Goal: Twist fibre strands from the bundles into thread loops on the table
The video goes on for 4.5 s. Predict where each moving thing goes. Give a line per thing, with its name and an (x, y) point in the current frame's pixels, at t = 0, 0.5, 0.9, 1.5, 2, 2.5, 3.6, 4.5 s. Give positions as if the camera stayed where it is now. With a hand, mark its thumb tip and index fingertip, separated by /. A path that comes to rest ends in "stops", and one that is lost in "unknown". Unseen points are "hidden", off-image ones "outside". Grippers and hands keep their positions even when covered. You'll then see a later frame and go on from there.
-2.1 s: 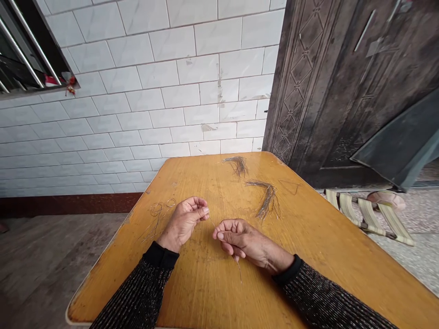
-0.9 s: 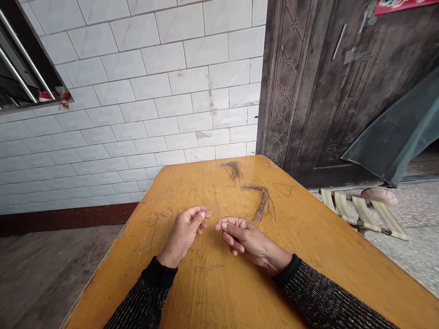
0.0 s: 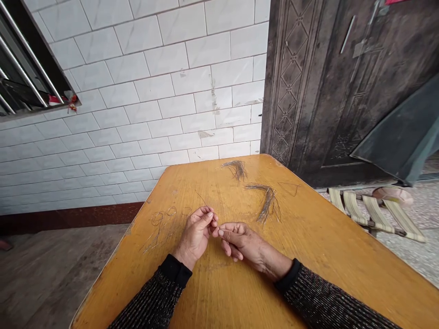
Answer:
thin wire-like strand: (217, 228) (217, 227) (212, 223) (220, 216) (238, 225) (243, 214) (240, 218) (232, 213)
left hand: (215, 214)/(212, 213) (215, 214)/(213, 214) (208, 210)/(205, 210) (223, 228)/(221, 227) (239, 248)/(238, 248) (218, 217)/(217, 226) (213, 213)/(212, 211) (202, 205)/(208, 210)
right hand: (217, 230)/(213, 237) (216, 230)/(215, 239) (216, 233)/(212, 239) (234, 206)/(232, 215) (235, 208)/(236, 215) (237, 206)/(243, 213) (235, 210)/(241, 217) (231, 211)/(237, 218)

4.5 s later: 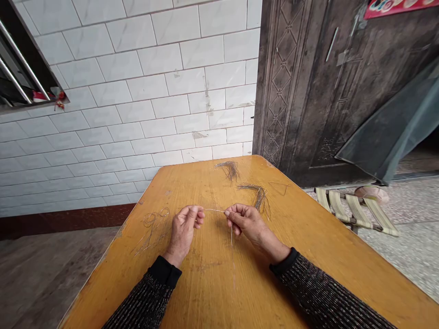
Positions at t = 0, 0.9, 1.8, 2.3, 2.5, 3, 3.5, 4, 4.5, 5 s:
thin wire-like strand: (225, 213) (215, 207) (257, 194) (260, 192) hidden hidden hidden hidden hidden hidden
thin wire-like strand: hidden hidden hidden hidden hidden hidden hidden (223, 244) (221, 239) (239, 238)
left hand: (195, 206)/(202, 210) (185, 204)/(186, 210) (197, 208)/(200, 210) (212, 223)/(216, 229) (213, 226)/(218, 230) (173, 218)/(171, 221) (178, 223)/(178, 225) (218, 231)/(216, 242) (222, 224)/(222, 226) (212, 218)/(211, 225)
right hand: (224, 211)/(229, 218) (218, 226)/(219, 228) (261, 198)/(259, 200) (261, 198)/(262, 208) (260, 197)/(259, 206) (245, 201)/(245, 209) (236, 207)/(238, 216) (221, 215)/(225, 223) (220, 220)/(225, 227) (226, 214)/(224, 216)

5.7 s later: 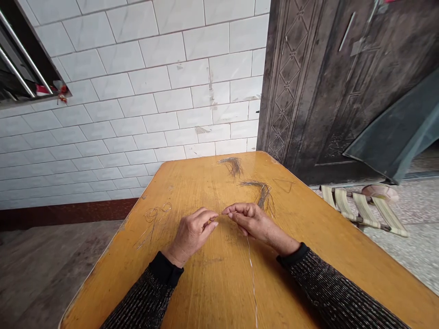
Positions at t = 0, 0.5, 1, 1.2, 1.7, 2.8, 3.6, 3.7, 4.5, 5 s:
thin wire-like strand: (250, 251) (254, 256) (248, 237) (246, 244) (249, 253) (246, 251) (240, 253) (239, 253) (241, 254) (242, 249)
left hand: (214, 223)/(218, 218) (212, 220)/(215, 223) (202, 204)/(205, 204) (218, 216)/(217, 211) (215, 218)/(218, 222) stops
right hand: (227, 214)/(221, 217) (228, 217)/(226, 224) (233, 204)/(231, 209) (229, 207)/(229, 214) (226, 214)/(223, 219) (226, 216)/(228, 220) stops

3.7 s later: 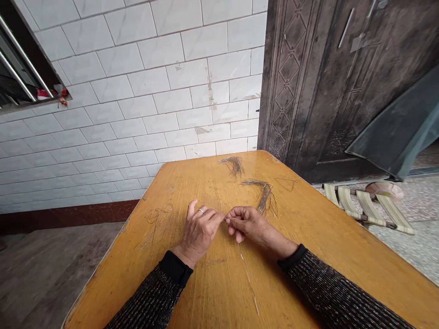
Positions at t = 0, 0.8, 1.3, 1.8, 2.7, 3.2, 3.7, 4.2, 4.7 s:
thin wire-like strand: (241, 254) (243, 255) (244, 249) (246, 238) (246, 243) (246, 234) (243, 228) (245, 230) (246, 232)
left hand: (220, 218)/(223, 220) (220, 218)/(222, 223) (219, 218)/(222, 221) (208, 213)/(211, 215) (215, 214)/(215, 220) (204, 208)/(204, 213) (203, 205)/(205, 204) stops
right hand: (224, 219)/(228, 223) (226, 220)/(229, 224) (226, 218)/(230, 221) (230, 210)/(236, 216) (228, 216)/(232, 219) (232, 208)/(238, 214) (235, 202)/(240, 207) (233, 206)/(239, 212) (231, 208)/(237, 215)

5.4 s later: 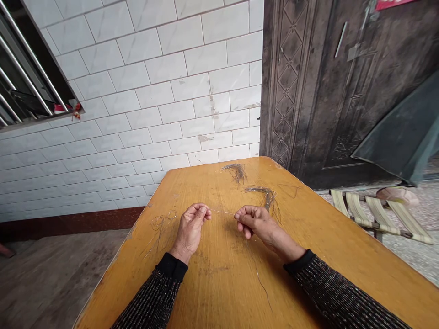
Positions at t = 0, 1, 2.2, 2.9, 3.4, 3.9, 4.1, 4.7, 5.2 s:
thin wire-like strand: (249, 239) (240, 234) (253, 226) (253, 224) (239, 219) (261, 203) (268, 197) (269, 198) hidden
left hand: (206, 209)/(207, 210) (243, 240)/(244, 246) (254, 259)/(249, 268) (253, 267)/(252, 265) (244, 247)/(243, 244) (237, 237)/(240, 237) (239, 239)/(241, 241) (238, 240)/(243, 244) (180, 215)/(180, 217)
right hand: (233, 215)/(239, 221) (236, 212)/(241, 218) (250, 201)/(256, 207) (249, 202)/(255, 207) (238, 210)/(239, 213) (258, 197)/(260, 202) (271, 197)/(272, 200) (270, 200)/(271, 200) (256, 205)/(254, 206)

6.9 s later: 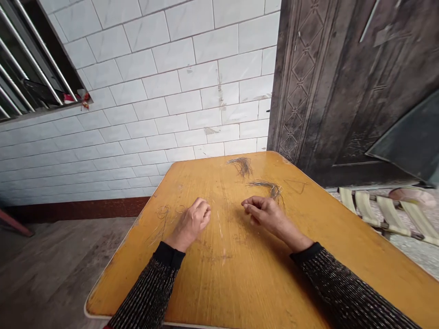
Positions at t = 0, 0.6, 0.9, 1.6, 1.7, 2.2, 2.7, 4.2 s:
thin wire-like strand: (217, 215) (236, 231) (238, 232) (248, 238) (249, 238) (252, 238) (257, 247) (256, 242)
left hand: (207, 212)/(211, 213) (233, 222)/(231, 223) (236, 225)/(235, 225) (232, 220)/(230, 219) (233, 222)/(230, 219) (226, 220)/(227, 217) (223, 218)/(227, 224) (221, 218)/(224, 223)
right hand: (244, 205)/(244, 210) (236, 207)/(237, 216) (235, 207)/(236, 216) (237, 211)/(234, 213) (235, 213)/(231, 217) (238, 211)/(231, 212) (242, 220)/(233, 224) (241, 216)/(237, 223)

